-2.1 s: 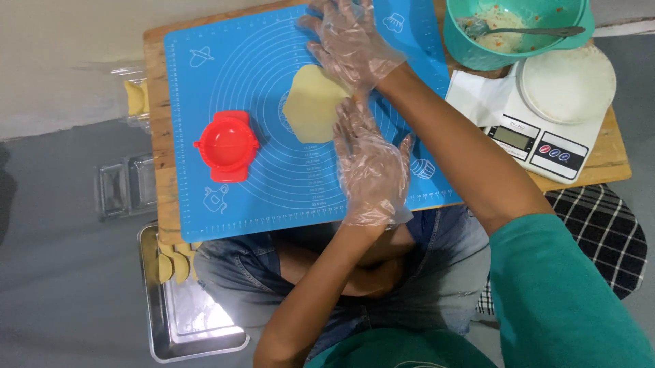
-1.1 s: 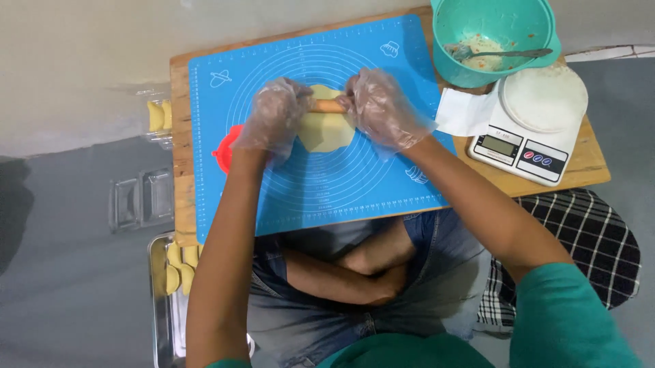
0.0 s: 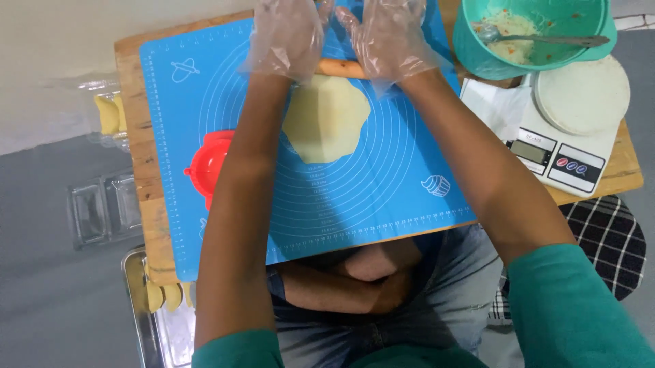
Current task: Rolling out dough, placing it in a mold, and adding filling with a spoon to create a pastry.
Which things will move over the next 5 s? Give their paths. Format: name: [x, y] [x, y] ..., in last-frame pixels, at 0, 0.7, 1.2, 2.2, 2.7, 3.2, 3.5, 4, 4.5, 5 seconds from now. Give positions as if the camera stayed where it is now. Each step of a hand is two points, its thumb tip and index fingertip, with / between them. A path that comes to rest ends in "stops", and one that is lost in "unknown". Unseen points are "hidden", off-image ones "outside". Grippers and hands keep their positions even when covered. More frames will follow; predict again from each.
wooden rolling pin: [340, 68] [315, 78] [314, 117] [283, 109] [269, 96] [273, 99] [291, 108] [332, 98] [329, 105] [327, 124]
left hand: [317, 23]/outside [268, 87]/[271, 97] [318, 154]/[307, 152] [307, 128]/[265, 98] [259, 125]/[223, 104] [254, 131]/[249, 150] [282, 137]/[266, 138] [324, 33]/[309, 52] [356, 15]/outside [350, 33]/[327, 25]
right hand: [337, 52]/[347, 3] [374, 56]/[366, 65] [304, 69]/[301, 63] [233, 47]/[229, 39] [210, 28]/[215, 32] [258, 33]/[277, 47] [315, 94]/[289, 77] [353, 110]/[354, 99] [354, 104]/[351, 119] [343, 124]/[341, 122]

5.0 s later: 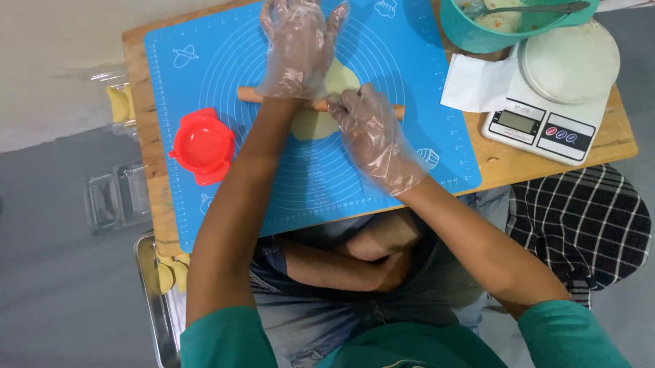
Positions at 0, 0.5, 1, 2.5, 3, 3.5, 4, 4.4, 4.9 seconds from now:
wooden rolling pin: [320, 104] [321, 112] [321, 118] [312, 114] [306, 122] [298, 130] [281, 135] [332, 100] [391, 57]
red plastic dumpling mold: [203, 146] [203, 146] [203, 146] [203, 146] [203, 146] [203, 146] [203, 146] [209, 146] [308, 172]
left hand: [339, 14]/[317, 8] [341, 23]/outside [332, 39]/[309, 7] [318, 20]/[302, 4] [329, 42]/outside [321, 56]/[295, 10] [265, 75]/[236, 42] [248, 163]/[193, 136] [346, 188]/[296, 191]
right hand: [336, 104]/[333, 102] [334, 119]/[340, 124] [336, 126]/[335, 121] [337, 141]/[338, 161] [328, 151]/[315, 135] [305, 157]/[302, 145] [314, 181]/[317, 178] [359, 140]/[347, 131] [421, 90]/[407, 71]

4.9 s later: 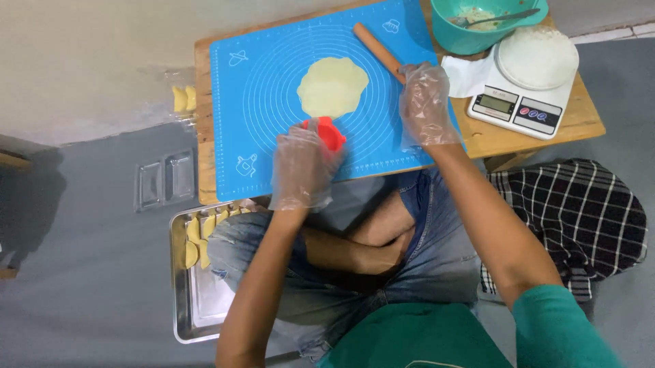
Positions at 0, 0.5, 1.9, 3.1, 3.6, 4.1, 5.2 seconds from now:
flat round dough sheet: [333, 88] [333, 88] [333, 88] [333, 88] [334, 85] [333, 83] [350, 52]
left hand: [350, 142]/[311, 143] [302, 85]/[300, 93] [308, 93]/[306, 81] [296, 92]/[301, 82] [322, 66]/[314, 67] [324, 60]/[321, 65] [320, 59]/[324, 54]
right hand: [415, 85]/[404, 72] [357, 59]/[360, 68] [350, 55]/[347, 59] [348, 61]/[349, 69] [344, 63]/[344, 66] [324, 64]/[325, 69] [348, 31]/[345, 43]

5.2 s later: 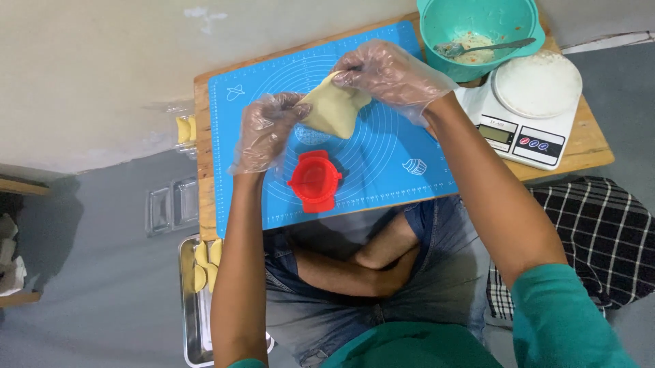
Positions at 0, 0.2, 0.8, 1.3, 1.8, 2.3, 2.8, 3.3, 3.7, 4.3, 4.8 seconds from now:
flat round dough sheet: [334, 106] [332, 98] [302, 186] [303, 192] [315, 179] [314, 178] [311, 180] [298, 188] [297, 192] [295, 188] [303, 179]
left hand: [308, 107]/[312, 99] [305, 103]/[307, 93] [277, 184]/[282, 170] [280, 190]/[286, 187] [292, 163]/[292, 157] [289, 157]/[288, 157] [286, 204]/[292, 222] [302, 224]/[312, 229] [300, 235]/[300, 222] [304, 239]/[301, 221] [281, 221]/[299, 207]
right hand: [333, 79]/[332, 88] [332, 75]/[331, 84] [319, 167]/[305, 166] [316, 166]/[307, 166] [324, 148]/[320, 148] [329, 150]/[326, 153] [339, 166]/[344, 160] [327, 173]/[332, 165] [298, 157]/[304, 157] [292, 155]/[293, 156] [308, 145]/[312, 138]

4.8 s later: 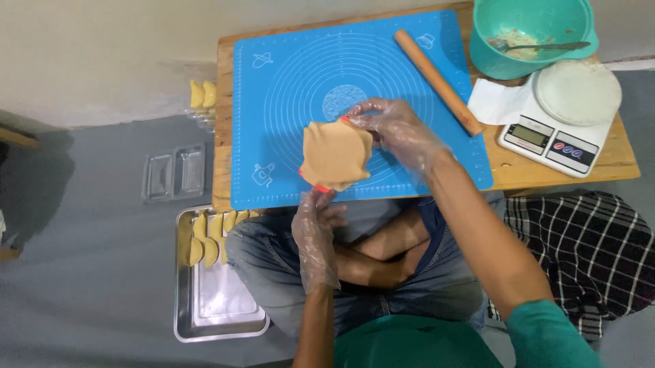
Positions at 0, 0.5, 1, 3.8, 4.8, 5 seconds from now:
flat round dough sheet: [336, 154] [395, 151] [417, 158] [402, 165] [389, 173] [390, 174]
red plastic dumpling mold: [334, 156] [405, 148] [429, 154] [403, 165] [390, 174] [392, 175]
left hand: [305, 197]/[320, 185] [341, 149]/[370, 145] [378, 149]/[391, 141] [363, 179]/[359, 155] [346, 202]/[380, 177] [348, 203]/[377, 180]
right hand: [347, 120]/[349, 114] [433, 133]/[434, 114] [427, 172]/[415, 137] [435, 178]/[418, 150] [408, 196]/[417, 163] [403, 197]/[407, 167]

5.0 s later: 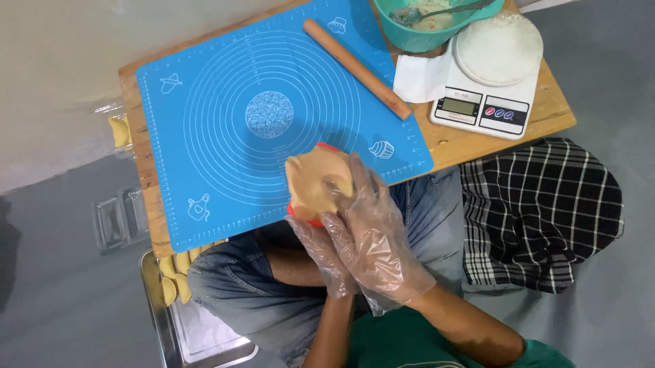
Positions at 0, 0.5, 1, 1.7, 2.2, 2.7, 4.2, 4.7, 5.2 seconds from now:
flat round dough sheet: [319, 182] [316, 181] [319, 181] [329, 182] [329, 186] [329, 184] [337, 26] [337, 42] [334, 42]
red plastic dumpling mold: [318, 185] [315, 184] [317, 183] [326, 186] [326, 189] [328, 187] [335, 31] [334, 45] [332, 45]
metal spoon: [443, 11] [443, 11] [443, 11] [443, 11] [443, 11] [443, 11] outside outside outside
left hand: [287, 220]/[317, 184] [283, 217]/[321, 175] [309, 205]/[286, 199] [275, 205]/[316, 161] [273, 203]/[320, 164] [275, 199]/[319, 165] [281, 2]/[325, 1] [281, 17]/[332, 28] [278, 18]/[333, 28]
right hand: [326, 212]/[328, 176] [333, 201]/[328, 163] [328, 194]/[321, 161] [326, 207]/[309, 174] [331, 215]/[318, 194] [333, 221]/[315, 196] outside outside outside

